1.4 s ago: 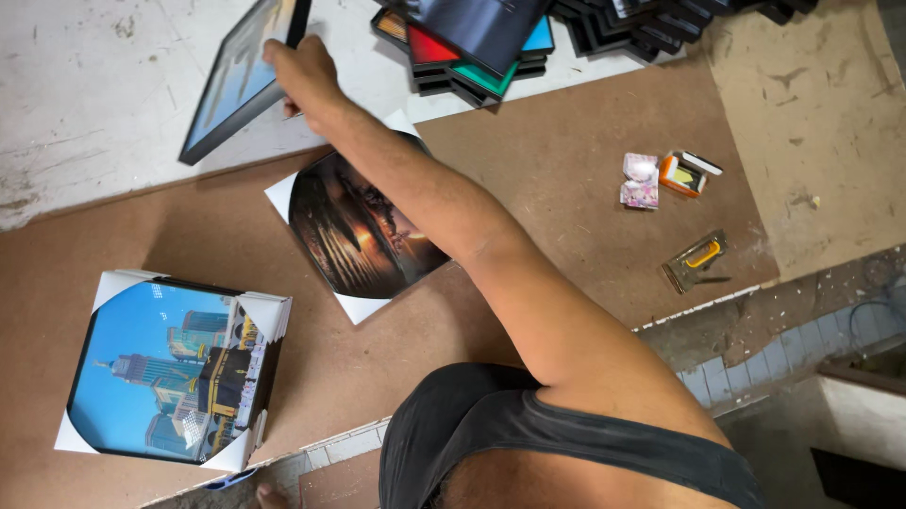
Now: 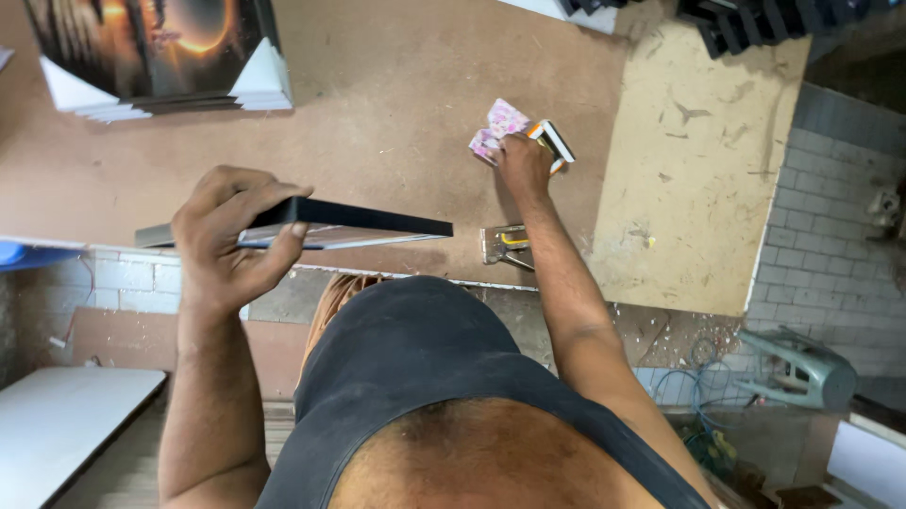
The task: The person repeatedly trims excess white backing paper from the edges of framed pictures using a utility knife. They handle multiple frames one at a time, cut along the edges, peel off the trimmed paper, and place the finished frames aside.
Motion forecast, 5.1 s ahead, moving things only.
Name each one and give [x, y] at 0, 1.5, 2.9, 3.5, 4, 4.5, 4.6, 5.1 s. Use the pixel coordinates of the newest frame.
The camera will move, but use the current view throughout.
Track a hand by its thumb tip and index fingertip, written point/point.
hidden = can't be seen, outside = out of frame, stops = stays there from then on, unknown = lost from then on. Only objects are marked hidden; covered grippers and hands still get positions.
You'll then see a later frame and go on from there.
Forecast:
black-framed mosque picture: [304, 229] [274, 241] [293, 220] [296, 223] [298, 209] [321, 225] [327, 226] [349, 222]
metal staple gun with yellow trim: [507, 246] [507, 246] [404, 231] [371, 239] [407, 220] stops
white paper corner protector with floral inside: [498, 131] [332, 223] [411, 223] [411, 228] [418, 218] [453, 209] [461, 210] hidden
white paper corner protector with floral inside: hidden hidden hidden hidden [477, 120] [502, 115] [504, 110] [417, 195]
left hand: [303, 220]/[299, 185] [324, 244]/[301, 223] [416, 240]/[409, 229] [417, 247]/[409, 233] [295, 309]/[290, 303] [336, 223]/[320, 190] [363, 214]/[346, 175] [408, 210]/[384, 154]
right hand: [492, 153]/[503, 149] [356, 222]/[347, 206] [437, 245]/[463, 238] [426, 248]/[451, 243] [463, 153]/[483, 129] [520, 120]/[523, 115] [538, 122]/[532, 123] [450, 203]/[460, 188]

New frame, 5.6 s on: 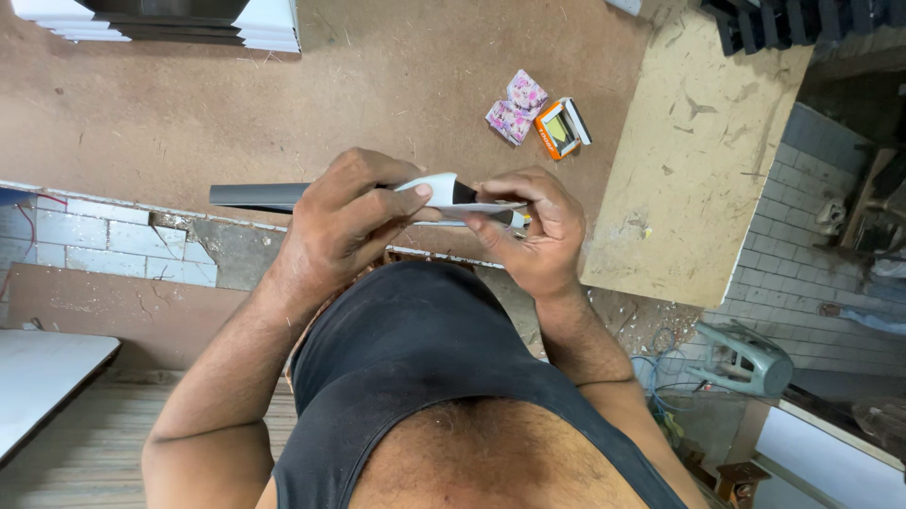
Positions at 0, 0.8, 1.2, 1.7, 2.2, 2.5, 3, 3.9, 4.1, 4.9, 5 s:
black-framed mosque picture: [371, 205] [335, 174] [325, 152] [308, 158] [308, 162] [319, 148] [325, 198] [327, 172] [328, 175] [363, 184] [358, 185]
metal staple gun with yellow trim: [519, 218] [549, 209] [523, 219] [458, 217] [452, 217] [496, 209] [496, 219] stops
white paper corner protector with floral inside: hidden [470, 130] [382, 60] [381, 59] [380, 59] [379, 59] [368, 118] hidden hidden hidden [213, 200]
white paper corner protector with floral inside: [444, 195] [442, 193] [440, 203] [434, 202] [430, 204] [434, 202] [482, 190] hidden hidden hidden hidden
white paper corner protector with floral inside: hidden hidden hidden hidden hidden hidden [522, 103] [404, 150] [406, 150] [436, 194] [426, 183]
left hand: [426, 215]/[425, 195] [428, 222]/[424, 187] [441, 218]/[438, 207] [433, 224]/[423, 210] [432, 223]/[421, 211] [380, 253]/[361, 229] [306, 284]/[306, 272] [401, 165]/[357, 100] [397, 170]/[359, 154] [423, 214]/[426, 168] [420, 207]/[413, 169]
right hand: [473, 218]/[489, 189] [516, 191]/[533, 179] [518, 250]/[528, 227] [446, 240]/[473, 238] [437, 233]/[464, 232] [478, 229]/[505, 222] [511, 134]/[518, 124] [452, 165]/[466, 142] [448, 168]/[460, 148] [437, 153]/[440, 177] [486, 151]/[495, 154]

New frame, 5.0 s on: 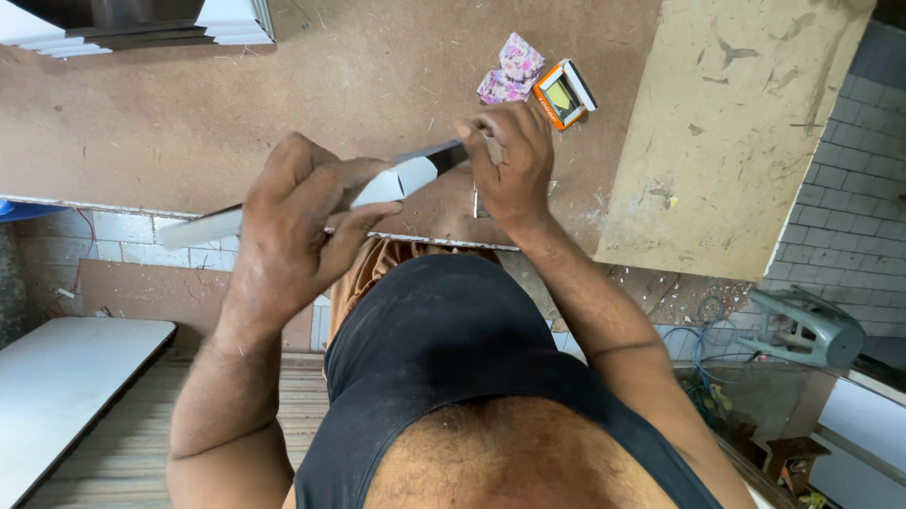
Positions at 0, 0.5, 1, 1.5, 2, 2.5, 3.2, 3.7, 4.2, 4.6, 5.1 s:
black-framed mosque picture: [326, 195] [315, 174] [310, 175] [315, 178] [317, 165] [333, 236] [303, 201] [310, 204] [341, 213] [310, 170] [311, 158]
metal staple gun with yellow trim: [488, 202] [480, 199] [461, 202] [457, 203] [492, 193] stops
white paper corner protector with floral inside: [174, 235] [210, 161] [206, 156] [211, 159] [211, 141] [190, 282] [167, 232] [183, 236] [226, 211] [172, 226] [314, 258]
white paper corner protector with floral inside: hidden [338, 64] [343, 63] [347, 62] [351, 60] hidden hidden hidden hidden [447, 107] [204, 131]
white paper corner protector with floral inside: [396, 182] [438, 188] [437, 188] [436, 187] [433, 194] [467, 182] hidden hidden hidden hidden hidden
white paper corner protector with floral inside: hidden hidden hidden hidden hidden [473, 74] [385, 168] [381, 169] [422, 218] [395, 153] [434, 174]
left hand: [394, 209]/[381, 169] [444, 206]/[436, 196] [440, 209]/[429, 197] [441, 208]/[431, 198] [313, 258]/[315, 261] [325, 250]/[312, 237] [384, 184]/[319, 137] [391, 201]/[364, 178] [420, 245]/[396, 188] [395, 186]/[374, 148] [439, 191]/[429, 187]
right hand: [467, 133]/[478, 134] [490, 224]/[498, 199] [459, 215]/[482, 209] [448, 211]/[470, 206] [476, 138]/[496, 118] [488, 85]/[485, 78] [434, 167]/[438, 148] [431, 179]/[435, 158] [410, 187]/[407, 204] [487, 136]/[497, 138] [506, 210]/[510, 186]

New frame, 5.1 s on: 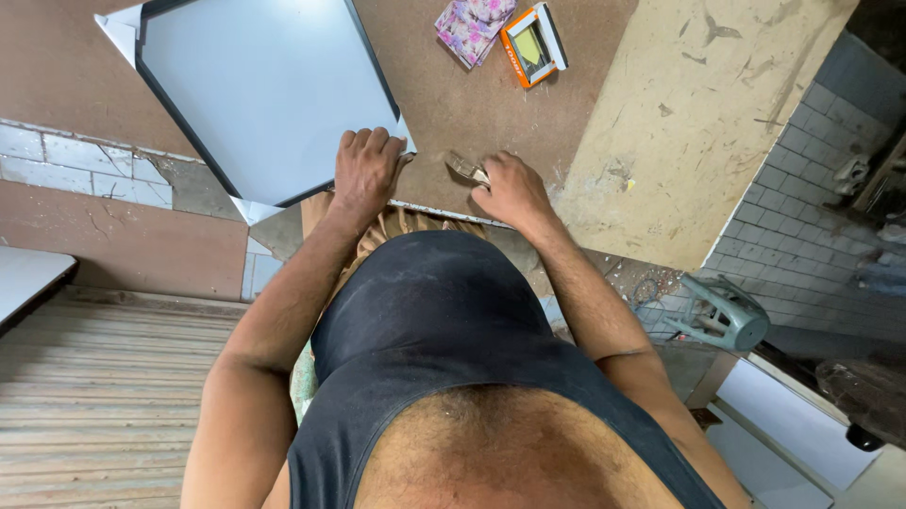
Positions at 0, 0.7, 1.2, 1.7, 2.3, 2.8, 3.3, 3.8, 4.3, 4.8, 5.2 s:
black-framed mosque picture: [262, 92] [272, 89] [285, 92] [328, 69] outside outside outside outside outside outside hidden
metal staple gun with yellow trim: [467, 168] [434, 161] [489, 167] [581, 146] stops
white paper corner protector with floral inside: [255, 211] [262, 208] [202, 129] outside outside outside outside outside outside hidden hidden
white paper corner protector with floral inside: [120, 31] [136, 45] [138, 38] [205, 259] [84, 265] outside outside outside outside outside hidden
white paper corner protector with floral inside: hidden hidden outside [469, 213] [355, 32] outside hidden hidden hidden hidden hidden
white paper corner protector with floral inside: [405, 137] [411, 140] [407, 149] outside hidden hidden hidden hidden hidden hidden hidden
left hand: [409, 157]/[398, 150] [415, 165]/[400, 154] [313, 197]/[313, 188] [185, 175]/[154, 133] outside outside outside outside [53, 233]/[4, 243] [152, 229]/[117, 227] [143, 118]/[154, 73]
right hand: [477, 189]/[485, 164] [429, 171]/[451, 173] [466, 179]/[494, 159] [513, 154]/[488, 86] outside outside outside outside outside outside [488, 62]/[462, 40]

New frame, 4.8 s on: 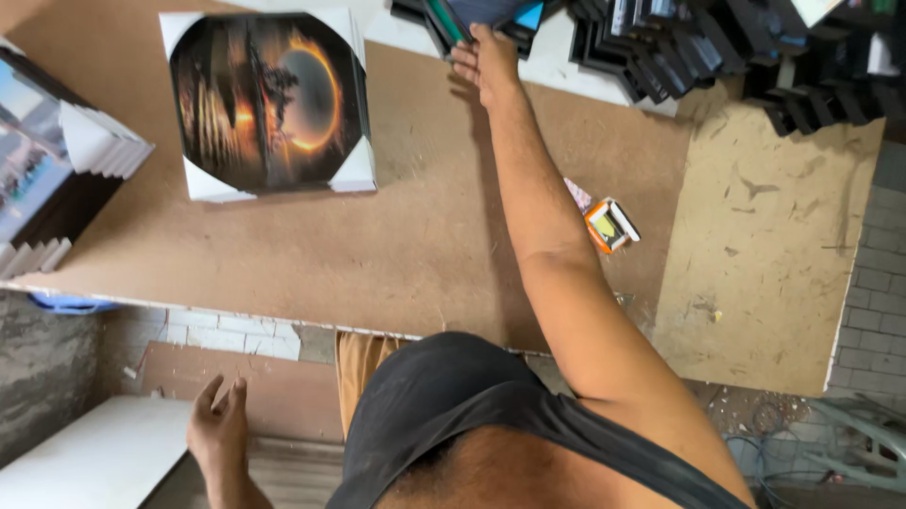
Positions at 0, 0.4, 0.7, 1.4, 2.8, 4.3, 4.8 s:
black-framed dark picture with a red figure: [488, 11] [343, 185] [361, 286] [385, 299] [402, 312] [348, 265] [349, 271]
metal staple gun with yellow trim: [560, 293] [560, 293] [560, 293] [560, 293] [560, 293] [474, 285] [474, 296]
white paper corner protector with floral inside: hidden hidden [527, 200] [520, 185] [451, 327] [460, 271] [460, 280]
left hand: [240, 382]/[217, 382] [247, 312]/[259, 280] [219, 294]/[202, 262] [396, 283]/[389, 250] [442, 345]/[445, 298] [464, 291]/[457, 281] [455, 308]/[450, 280]
right hand: [470, 27]/[464, 34] [475, 244]/[458, 231] [473, 274]/[485, 246] [548, 205]/[545, 200] [444, 304]/[439, 313] [478, 296]/[498, 292] [477, 301]/[501, 293]

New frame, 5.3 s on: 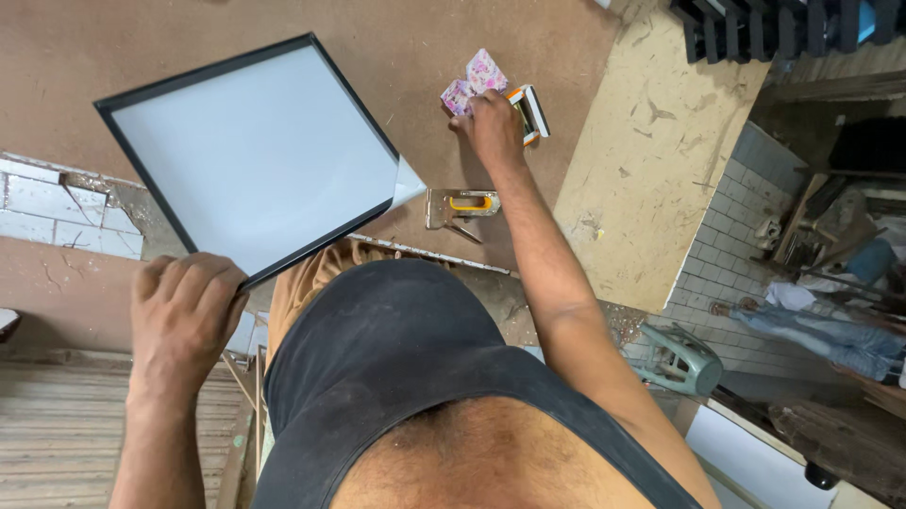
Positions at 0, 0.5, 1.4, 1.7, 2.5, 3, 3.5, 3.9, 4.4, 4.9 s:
black-framed dark picture with a red figure: [248, 158] [269, 195] [276, 189] [304, 198] [232, 148] [224, 141] [231, 139] [247, 118] [233, 173] [245, 160]
metal staple gun with yellow trim: [462, 208] [462, 208] [462, 208] [456, 210] [448, 214] [405, 201] [388, 195] [437, 197] [445, 215] [445, 215]
white paper corner protector with floral inside: [408, 184] [445, 194] hidden hidden [289, 36] [297, 25] [305, 16] [311, 9] [282, 73] hidden
white paper corner protector with floral inside: [474, 83] [493, 56] [370, 160] [410, 217] [373, 191] [376, 182] [375, 177] [383, 175] [424, 174] [438, 177]
white paper corner protector with floral inside: hidden hidden hidden hidden hidden hidden hidden hidden [468, 80] [483, 50]
left hand: [242, 289]/[234, 280] [321, 191]/[294, 149] [363, 194]/[348, 167] [390, 238]/[387, 194] [380, 207]/[369, 193] [376, 202]/[368, 188] [376, 201]/[368, 188] [322, 230]/[299, 201] [245, 302]/[243, 281] [345, 166]/[332, 102]
right hand: [456, 121]/[473, 107] [519, 79]/[521, 75] [412, 188]/[428, 166] [412, 180]/[413, 201] [446, 246]/[460, 215] [406, 214]/[428, 210] [387, 205]/[410, 203] [419, 208]/[451, 197] [455, 106]/[465, 96] [528, 93]/[525, 90]

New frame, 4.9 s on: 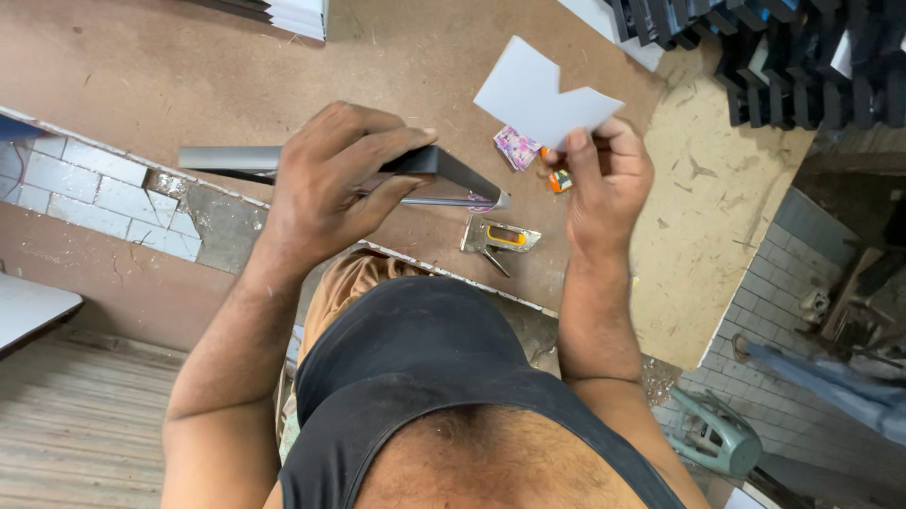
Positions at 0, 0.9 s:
white paper corner protector with floral inside: [542, 99] [426, 165]
left hand: [423, 185]/[425, 132] [417, 191]/[410, 169]
right hand: [579, 137]/[576, 134] [450, 191]/[470, 162]

